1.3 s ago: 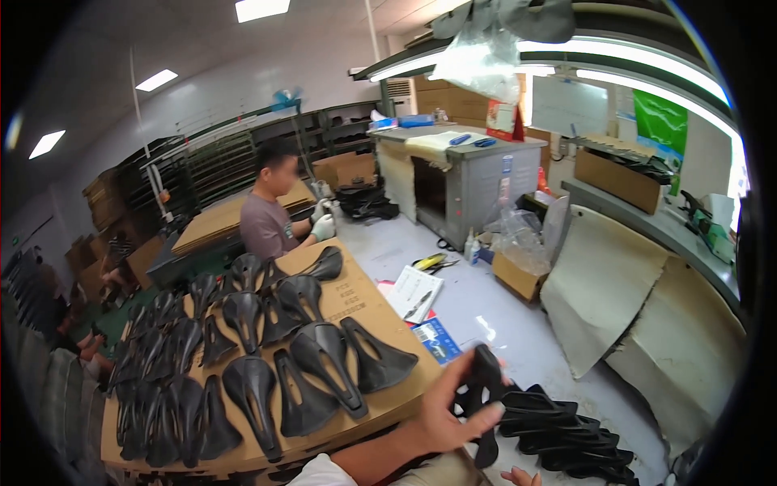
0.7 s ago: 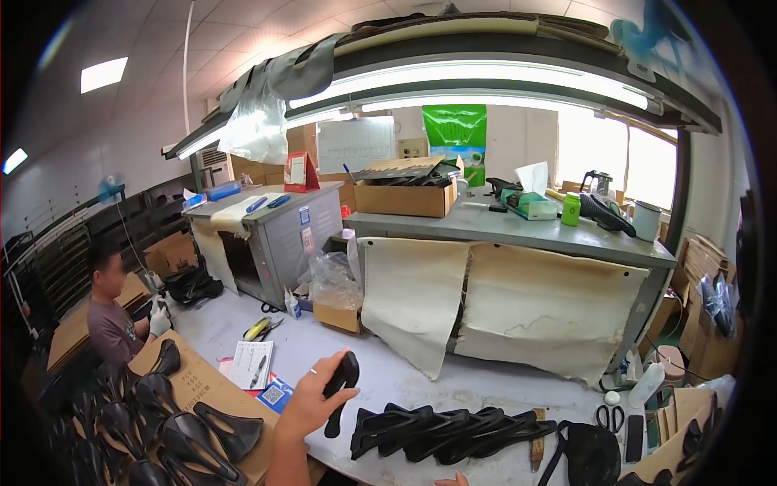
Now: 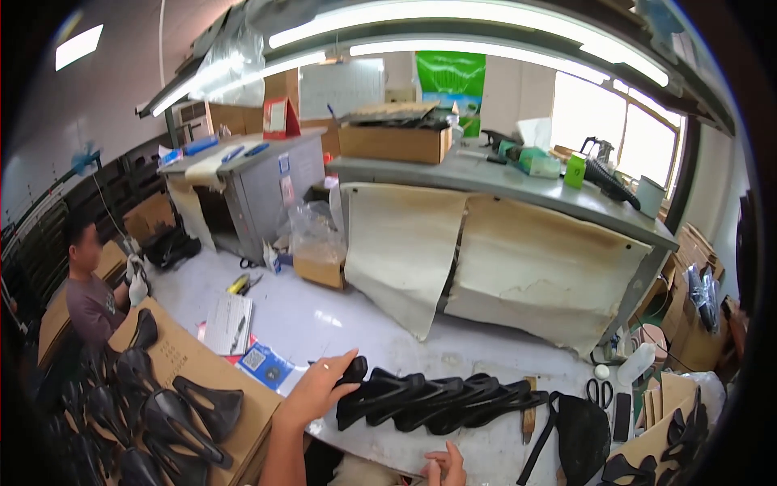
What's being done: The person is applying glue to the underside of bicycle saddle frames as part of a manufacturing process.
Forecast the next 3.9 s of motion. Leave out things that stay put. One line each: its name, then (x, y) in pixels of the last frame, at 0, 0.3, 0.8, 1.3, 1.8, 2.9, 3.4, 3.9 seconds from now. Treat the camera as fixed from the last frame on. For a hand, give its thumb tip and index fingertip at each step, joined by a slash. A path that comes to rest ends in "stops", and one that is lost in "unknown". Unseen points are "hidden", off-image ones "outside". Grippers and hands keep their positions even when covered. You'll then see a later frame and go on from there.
black bicycle saddle frame: (351, 378) (350, 392) (354, 396) (369, 390) hidden hidden hidden hidden
left hand: (355, 388)/(354, 353) (361, 401)/(365, 366) (366, 421)/(369, 375) (376, 420)/(376, 370) outside/(420, 482) (438, 472)/(431, 470) (448, 465)/(443, 460) (443, 465)/(439, 462)
right hand: (432, 466)/(446, 444) (430, 468)/(442, 447) (424, 471)/(440, 448) (420, 470)/(438, 447) (448, 458)/(457, 445) outside outside outside

